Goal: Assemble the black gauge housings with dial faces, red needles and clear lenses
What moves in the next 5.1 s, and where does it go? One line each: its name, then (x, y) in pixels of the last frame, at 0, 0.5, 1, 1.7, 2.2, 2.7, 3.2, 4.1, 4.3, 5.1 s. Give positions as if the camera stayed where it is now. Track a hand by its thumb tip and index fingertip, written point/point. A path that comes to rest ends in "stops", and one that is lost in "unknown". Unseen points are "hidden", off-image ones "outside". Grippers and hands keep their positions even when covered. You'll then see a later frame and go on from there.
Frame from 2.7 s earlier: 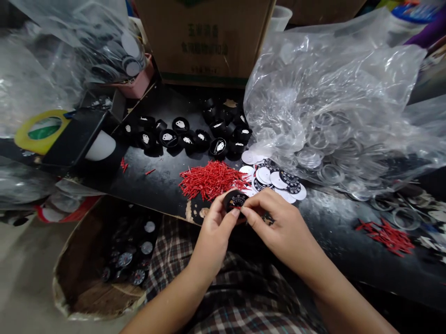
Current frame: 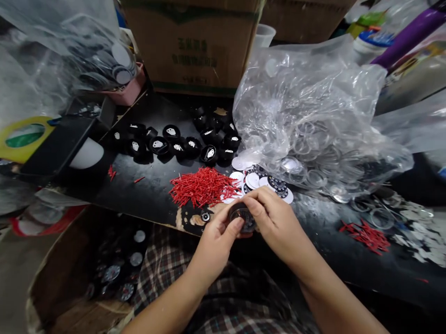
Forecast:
black gauge housing with dial: (240, 218) (189, 248) hidden hidden hidden hidden hidden hidden hidden hidden
black gauge housing: (137, 148) (137, 148) (129, 154) (214, 225) (240, 223) (252, 216) (263, 213) (223, 218) (218, 212) (234, 220)
black printed dial face: hidden hidden hidden hidden hidden hidden (263, 191) (243, 207) (244, 208) (238, 221)
clear round lens: (242, 216) (190, 245) hidden hidden hidden hidden hidden hidden hidden hidden
left hand: (243, 218)/(245, 201) (185, 249)/(189, 231) (138, 153)/(125, 140) (221, 222)/(217, 207) (235, 213)/(241, 210) (247, 208)/(256, 204) (265, 209)/(271, 205) (213, 212)/(224, 204) (209, 209)/(217, 198) (237, 225)/(239, 209)
right hand: (247, 200)/(242, 208) (232, 208)/(227, 220) (219, 229)/(218, 239) (268, 194)/(270, 179) (265, 182)/(266, 167) (267, 169)/(260, 163) (270, 188)/(256, 183) (243, 209)/(245, 204) (249, 207)/(246, 205) (241, 219)/(240, 212)

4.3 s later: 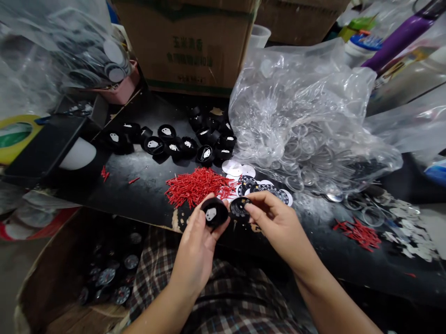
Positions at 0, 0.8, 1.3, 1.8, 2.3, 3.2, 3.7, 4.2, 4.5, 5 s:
black gauge housing: (215, 212) (229, 221) (213, 229) (196, 222) (194, 208) (202, 213) (204, 195) (207, 213) (202, 215) (216, 213)
black printed dial face: (241, 208) (235, 221) (218, 221) (202, 222) (197, 207) (199, 214) (201, 194) (207, 212) (202, 214) (216, 211)
left hand: (206, 209)/(214, 198) (235, 225)/(236, 209) (216, 240)/(220, 214) (197, 220)/(202, 208) (196, 209)/(201, 200) (198, 213)/(199, 203) (200, 194)/(201, 186) (206, 212)/(208, 204) (201, 214)/(203, 205) (213, 212)/(222, 209)
right hand: (246, 207)/(243, 205) (238, 218)/(237, 212) (223, 228)/(220, 220) (224, 199)/(227, 201) (237, 208)/(238, 212) (256, 215)/(258, 220) (274, 216)/(268, 218) (236, 202)/(237, 207) (225, 202)/(228, 206) (236, 214)/(235, 217)

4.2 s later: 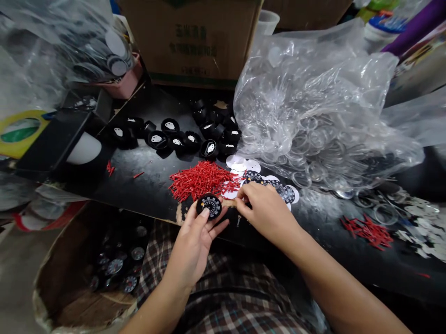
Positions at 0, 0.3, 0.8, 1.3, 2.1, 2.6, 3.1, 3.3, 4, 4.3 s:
black gauge housing: (209, 207) (204, 208) (219, 207) (217, 208) (229, 211) (231, 208) (224, 218) (226, 217) (232, 210) (230, 214)
black printed dial face: (210, 207) (205, 208) (219, 206) (218, 208) (233, 214) (233, 210) (225, 219) (227, 218) (234, 212) (237, 211)
red gauge needle: hidden hidden hidden (241, 212) (233, 217) (235, 213) stops
left hand: (208, 207)/(211, 199) (203, 208)/(206, 199) (216, 207)/(225, 203) (214, 207)/(215, 192) (234, 217)/(233, 206) (232, 214)/(232, 206) (217, 218)/(217, 202) (220, 216)/(220, 200) (236, 217)/(235, 204) (233, 220)/(235, 206)
right hand: (239, 197)/(240, 202) (228, 197)/(231, 201) (239, 209)/(238, 211) (243, 210)/(244, 215) (240, 218)/(243, 230) (243, 220)/(241, 221) (247, 215)/(249, 220) (245, 213)/(245, 218) (244, 216)/(244, 226) (243, 219)/(247, 233)

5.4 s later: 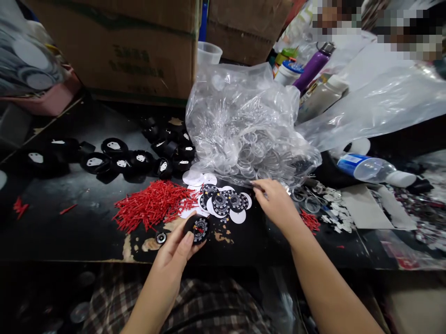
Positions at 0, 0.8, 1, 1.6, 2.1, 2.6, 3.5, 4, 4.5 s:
black gauge housing: (197, 229) (197, 241) (189, 247) hidden hidden hidden hidden hidden hidden
black gauge housing: (95, 163) (95, 163) (95, 163) (95, 163) (96, 217) (180, 223) (196, 233) (165, 246) (162, 229)
black printed dial face: hidden hidden (220, 214) (220, 214) (231, 205) (199, 223) (183, 243) (146, 254) (137, 241)
clear round lens: (256, 186) (198, 239) (190, 244) hidden hidden hidden hidden hidden hidden
left hand: (188, 229)/(192, 216) (200, 242)/(201, 220) (201, 250)/(201, 223) (77, 180)/(67, 170) (91, 215)/(91, 210) (168, 219)/(181, 209) (191, 236)/(197, 218) (165, 247)/(166, 232) (152, 233)/(157, 220)
right hand: (256, 190)/(249, 183) (198, 221)/(198, 231) (189, 219)/(193, 240) (166, 252)/(165, 261) (228, 205)/(228, 191) (211, 212)/(208, 213) (197, 226)/(203, 224) (192, 218)/(189, 221) (181, 221)/(184, 224)

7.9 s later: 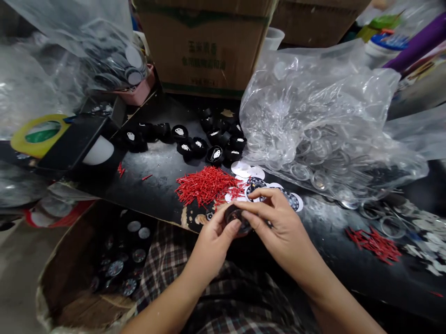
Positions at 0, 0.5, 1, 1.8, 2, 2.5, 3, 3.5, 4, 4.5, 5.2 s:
black gauge housing: (238, 219) (229, 228) hidden hidden hidden hidden hidden hidden hidden hidden hidden
black gauge housing: (132, 139) (132, 139) (132, 139) (161, 166) (170, 173) (227, 218) (236, 230) (232, 228) (236, 213) (240, 219) (193, 219)
black gauge housing: (146, 130) (146, 130) (146, 130) (175, 132) (178, 130) stops
black gauge housing: (163, 131) (163, 131) (163, 131) (191, 132) (196, 131) stops
black gauge housing: (180, 133) (180, 133) (180, 133) (199, 146) stops
black printed dial face: (291, 201) (291, 201) (291, 201) (291, 201) (291, 201) (291, 201) (288, 201) (289, 198) (254, 217) (246, 221) (193, 221)
clear round lens: (239, 218) (230, 226) hidden hidden hidden hidden hidden hidden hidden hidden hidden
left hand: (241, 219)/(242, 201) (237, 235)/(237, 210) (129, 180)/(131, 164) (166, 146)/(168, 137) (175, 170)/(161, 154) (232, 231)/(226, 199) (236, 223)/(239, 218) (228, 216)/(239, 215) (231, 213)/(235, 201) (242, 227)/(242, 209) (192, 221)/(191, 213)
right hand: (244, 211)/(233, 203) (231, 203)/(233, 224) (210, 227)/(212, 239) (236, 234)/(234, 245) (236, 234)/(234, 247) (234, 222)/(235, 216) (279, 201)/(279, 188) (288, 196)/(290, 190) (258, 210)/(250, 209) (247, 213)/(254, 215) (218, 206)/(220, 210)

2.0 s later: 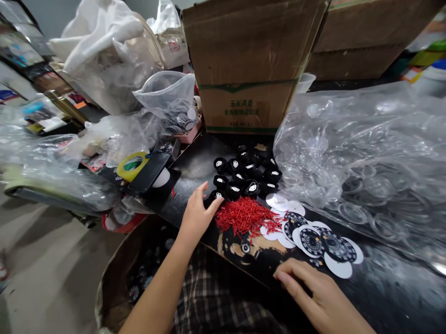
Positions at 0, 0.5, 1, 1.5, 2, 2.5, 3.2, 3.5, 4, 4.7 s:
black gauge housing: (212, 199) (267, 252) (277, 268) (273, 265) (276, 249) (281, 256) (231, 246) (241, 245) (264, 240) (268, 250)
black printed dial face: (340, 249) (340, 249) (342, 248) (343, 244) (298, 257) (289, 260) (235, 247) (243, 245) (267, 240) (274, 244)
red gauge needle: hidden hidden hidden hidden hidden hidden hidden (254, 241) (270, 249) (275, 256)
left hand: (219, 197)/(208, 183) (273, 268)/(267, 231) (279, 259)/(281, 255) (268, 250)/(281, 252) (272, 248)/(275, 235) (285, 265)/(283, 245) (233, 247)/(231, 239) (240, 244)/(240, 233) (262, 241)/(259, 227) (273, 255)/(273, 242)
right hand: (277, 273)/(275, 287) (276, 258)/(277, 252) (330, 245)/(329, 230) (342, 242)/(344, 234) (302, 250)/(293, 248) (290, 251)/(298, 255) (256, 237)/(258, 242) (258, 244)/(260, 250) (279, 253)/(278, 260) (281, 258)/(285, 274)

